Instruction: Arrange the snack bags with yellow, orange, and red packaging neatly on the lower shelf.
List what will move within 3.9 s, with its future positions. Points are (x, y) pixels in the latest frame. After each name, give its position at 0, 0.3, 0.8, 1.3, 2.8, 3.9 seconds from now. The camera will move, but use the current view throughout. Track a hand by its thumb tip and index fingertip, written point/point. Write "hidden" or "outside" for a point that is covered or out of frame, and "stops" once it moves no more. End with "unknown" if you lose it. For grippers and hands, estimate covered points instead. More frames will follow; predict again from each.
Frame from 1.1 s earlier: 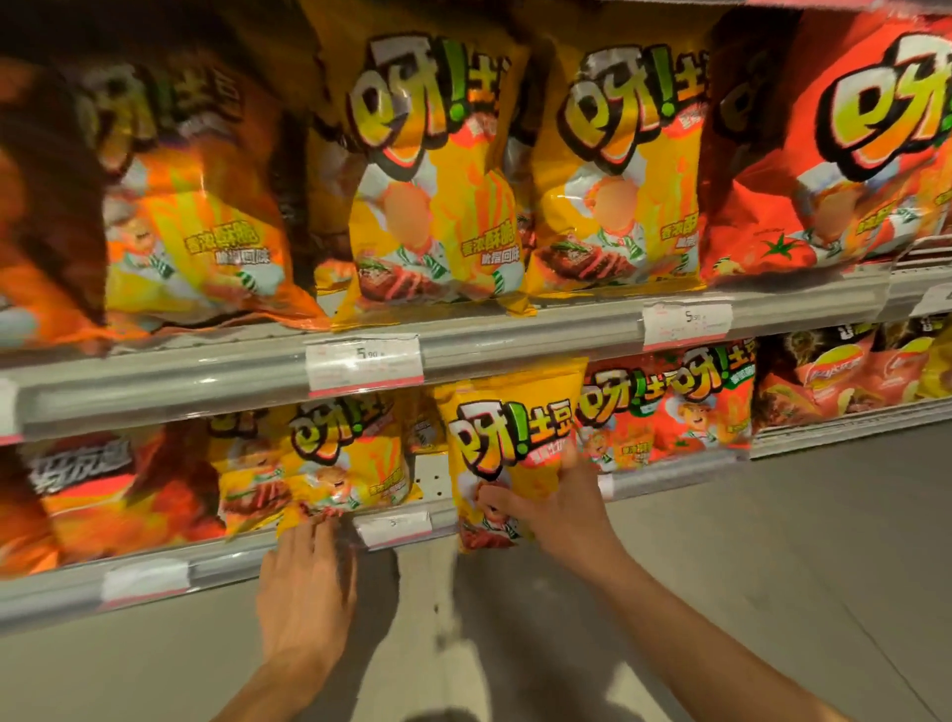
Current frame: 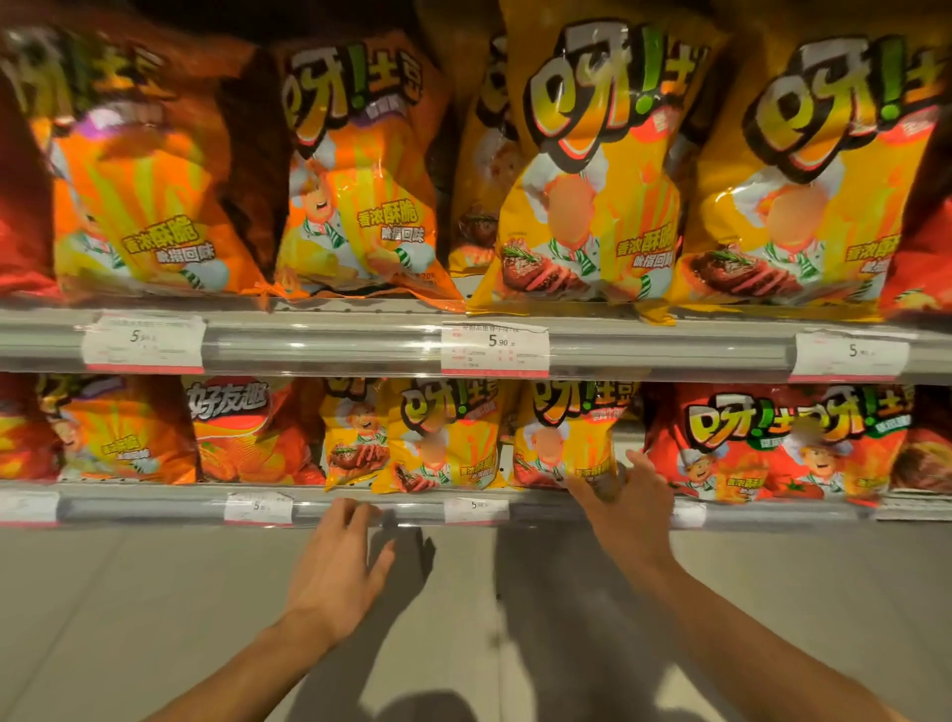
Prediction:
orange potato snack bag: (119, 429) (119, 429) (119, 429) (138, 427) (265, 421) (258, 427)
red ridged chip bag: (250, 432) (250, 432) (250, 432) (250, 422) (369, 496) (136, 411)
left hand: (393, 539)/(380, 512) (282, 536)/(267, 528) (94, 482)/(48, 471) (120, 441)/(81, 416) (278, 446)/(230, 422) (107, 521)/(70, 468)
right hand: (562, 475)/(602, 484) (511, 537)/(534, 524) (284, 484)/(324, 448) (217, 457)/(242, 441) (326, 557)/(364, 493) (79, 431)/(178, 408)

